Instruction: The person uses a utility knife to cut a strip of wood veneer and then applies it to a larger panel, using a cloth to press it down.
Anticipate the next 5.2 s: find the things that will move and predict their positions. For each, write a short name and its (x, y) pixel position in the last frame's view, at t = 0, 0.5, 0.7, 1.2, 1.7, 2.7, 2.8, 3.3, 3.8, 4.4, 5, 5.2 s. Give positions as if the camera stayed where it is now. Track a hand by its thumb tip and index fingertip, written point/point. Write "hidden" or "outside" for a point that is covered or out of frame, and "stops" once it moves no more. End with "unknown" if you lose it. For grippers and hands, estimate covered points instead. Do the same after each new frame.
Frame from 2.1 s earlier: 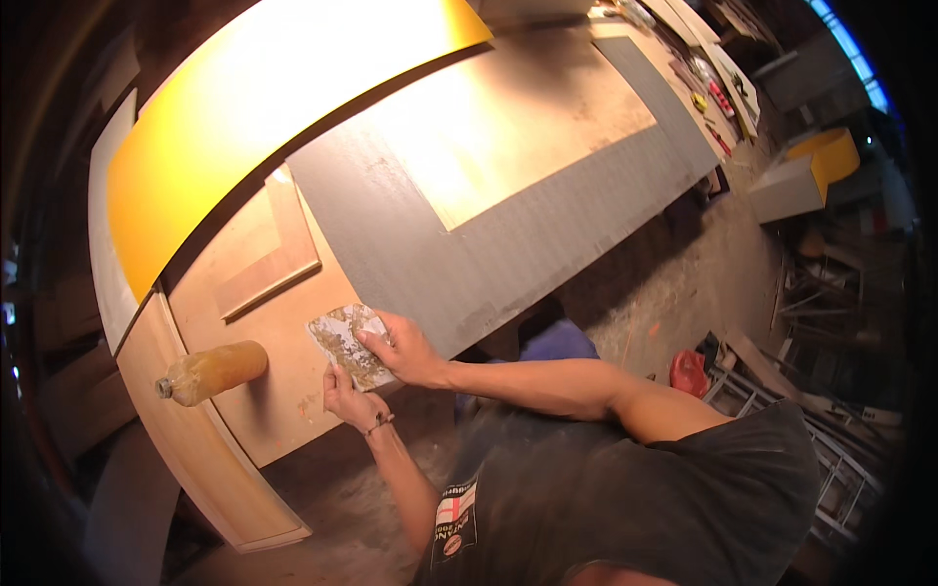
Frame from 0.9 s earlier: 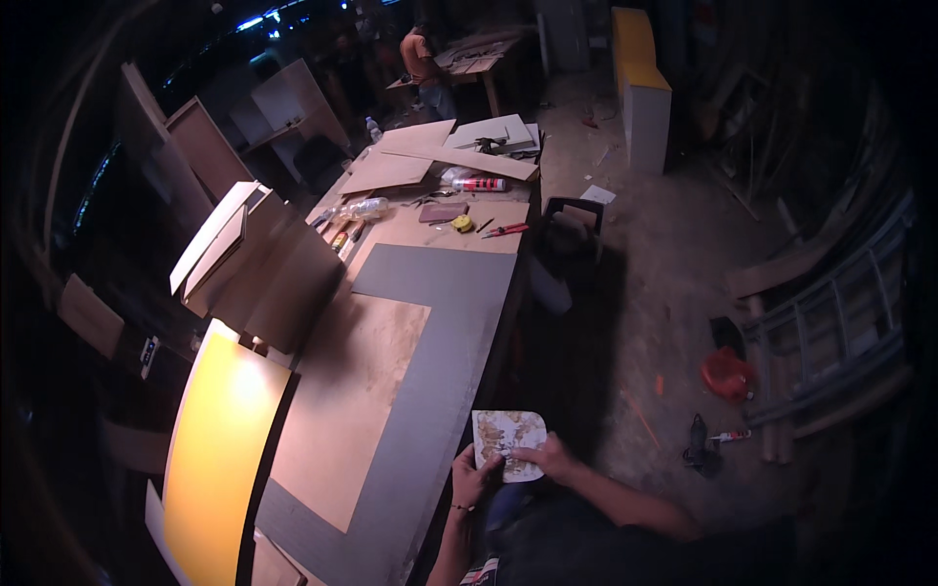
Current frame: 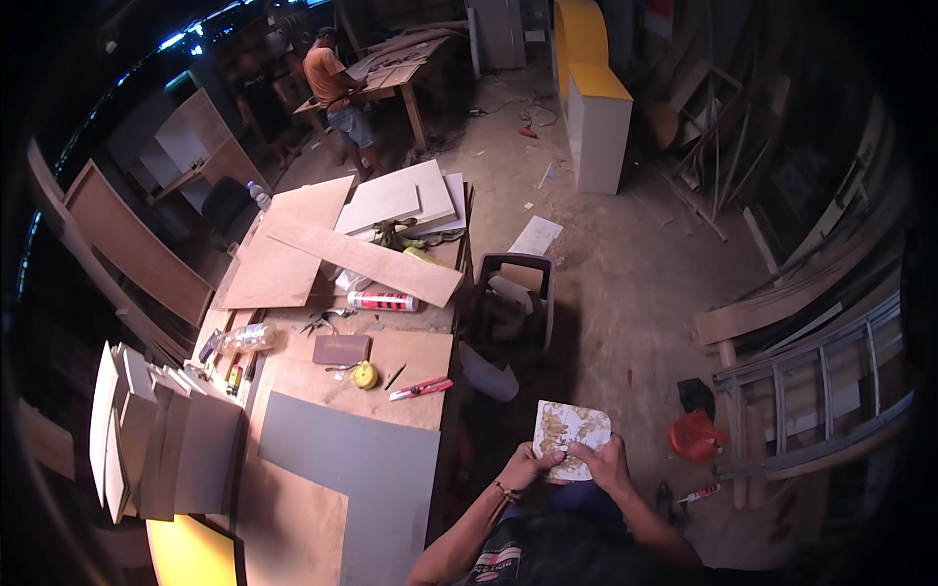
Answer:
white glue-stained spreader card: (570, 441) (637, 290) (636, 242) (617, 155) (552, 121) (468, 82) (465, 80) (455, 71) (456, 92) (552, 84) (562, 107) (560, 94)
left hand: (561, 454)/(569, 449) (631, 297)/(624, 292) (627, 234)/(625, 234) (607, 152)/(610, 154) (544, 121)/(543, 122) (455, 82)/(461, 83) (453, 80)/(459, 82) (444, 74)/(455, 74) (459, 89)/(464, 89) (567, 78)/(567, 86) (579, 101)/(578, 105) (587, 91)/(590, 93)
right hand: (574, 445)/(574, 433) (643, 295)/(636, 288) (643, 249)/(639, 247) (620, 154)/(622, 154) (556, 117)/(553, 121) (472, 79)/(469, 80) (469, 76)/(467, 76) (463, 64)/(459, 67) (525, 93)/(532, 94) (632, 124)/(638, 134) (621, 127)/(632, 127) (621, 100)/(625, 108)

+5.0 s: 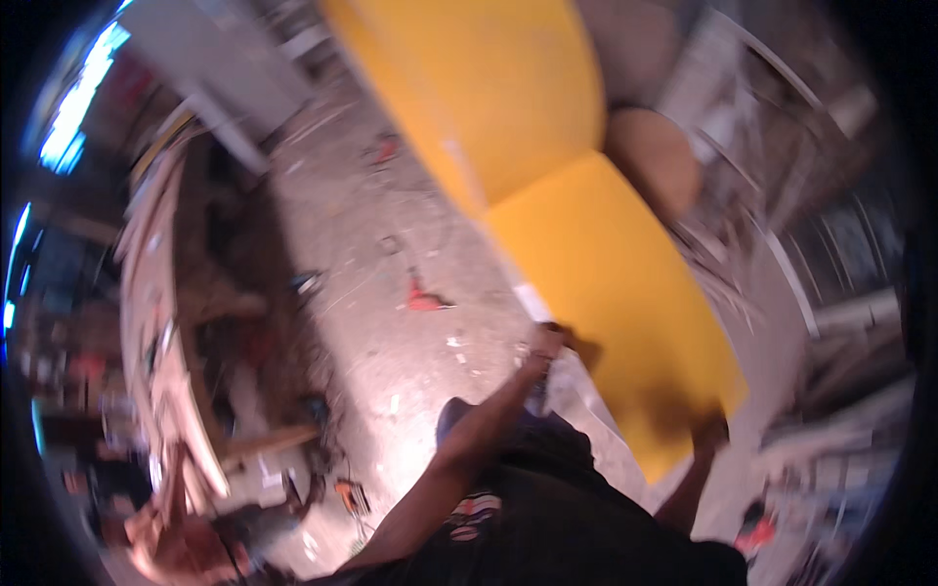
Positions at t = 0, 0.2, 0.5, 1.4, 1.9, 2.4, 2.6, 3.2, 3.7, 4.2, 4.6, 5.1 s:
white glue-stained spreader card: (539, 381) (534, 385) (524, 395) (232, 318) (184, 244) (162, 232) (164, 225) (145, 215) (145, 200) (148, 211) (150, 209) (134, 181)
yellow laminate sheet: (623, 300) (627, 295) (567, 261) (241, 173) (191, 167) (163, 189) (162, 189) (138, 189) (132, 192) (126, 205) (131, 195) (136, 155)
left hand: (566, 331)/(562, 333) (599, 335)/(603, 323) (580, 375)/(599, 348) (221, 275)/(227, 266) (175, 207)/(178, 199) (154, 210)/(155, 211) (159, 203)/(161, 205) (136, 211)/(137, 215) (137, 199)/(136, 204) (140, 212)/(139, 216) (145, 211)/(144, 216) (129, 173)/(128, 175)
right hand: (694, 414)/(714, 404) (695, 342)/(693, 336) (551, 279)/(545, 272) (300, 207)/(291, 210) (292, 139)/(282, 138) (210, 125)/(208, 129) (196, 125)/(197, 130) (178, 136)/(177, 143) (162, 149)/(163, 152) (155, 155)/(155, 160) (165, 155)/(167, 156) (165, 130)/(165, 132)

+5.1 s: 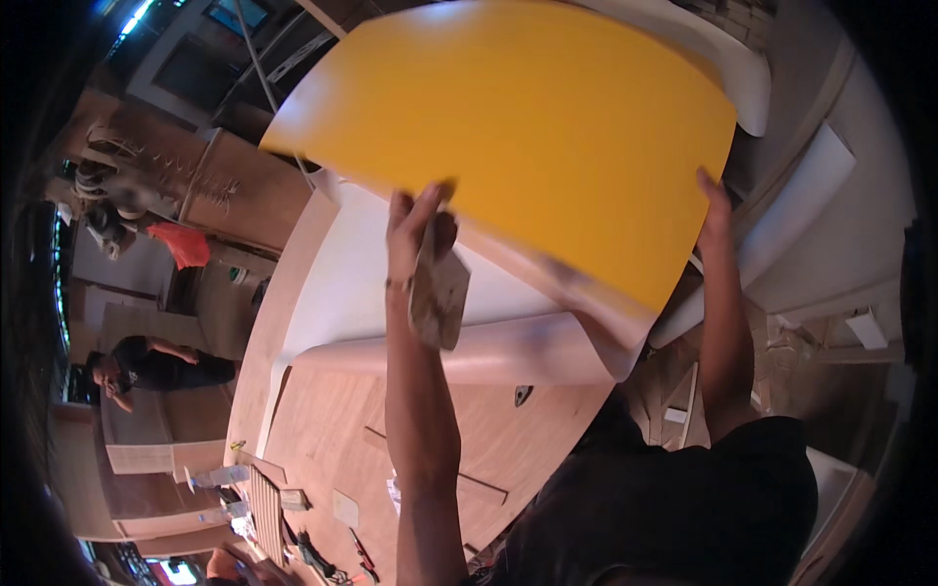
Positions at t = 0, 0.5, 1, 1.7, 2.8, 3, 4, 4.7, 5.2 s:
white glue-stained spreader card: (438, 293) (507, 492) (514, 540) (494, 564) (499, 577) (499, 574) outside outside outside
yellow laminate sheet: (535, 132) (556, 77) (545, 88) (491, 153) stops
left hand: (435, 187)/(424, 165) (490, 418)/(498, 421) (444, 499)/(467, 499) (440, 540)/(461, 508) (472, 576)/(469, 575) (497, 572)/(474, 570) outside outside outside
right hand: (703, 175)/(687, 154) (651, 95)/(646, 90) (648, 104)/(655, 109) (475, 551)/(446, 532) (480, 569)/(480, 561) (474, 570)/(475, 564) outside outside outside/(435, 584)

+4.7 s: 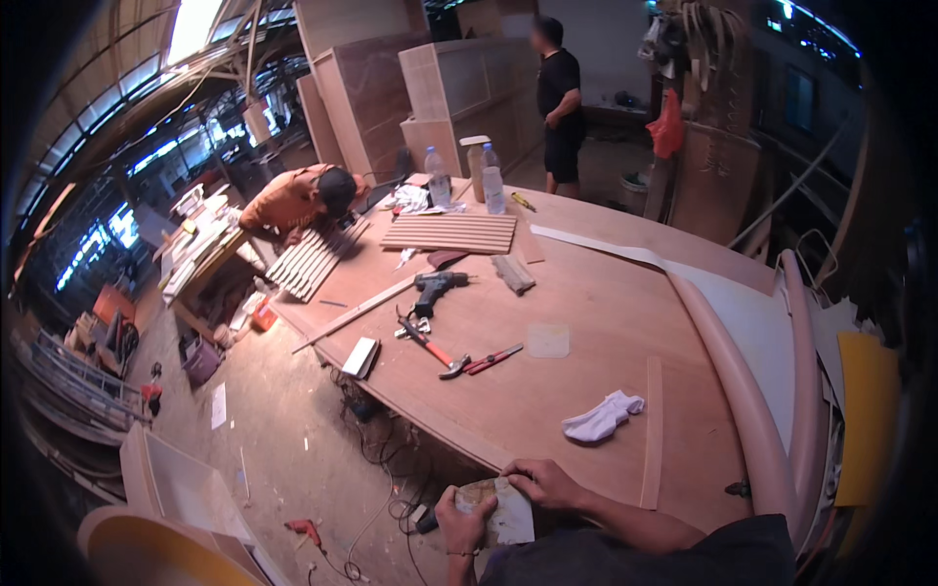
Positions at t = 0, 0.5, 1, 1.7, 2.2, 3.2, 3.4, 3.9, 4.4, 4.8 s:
white glue-stained spreader card: (495, 513) (532, 511) (523, 522) (532, 521) (441, 540) (221, 518) (213, 499) (190, 427) (148, 391) (135, 358)
left hand: (495, 496)/(475, 497) (529, 495)/(510, 496) (516, 512)/(498, 508) (522, 509)/(502, 507) (434, 532)/(412, 529) (212, 515)/(208, 517) (205, 495)/(200, 498) (185, 426)/(180, 432) (144, 391)/(142, 395) (132, 357)/(131, 361)
right hand: (511, 478)/(506, 474) (535, 470)/(539, 472) (535, 488)/(529, 488) (525, 483)/(530, 481) (443, 514)/(435, 506) (220, 499)/(226, 495) (218, 483)/(224, 485) (199, 415)/(200, 412) (187, 363)/(190, 358) (142, 353)/(144, 354)

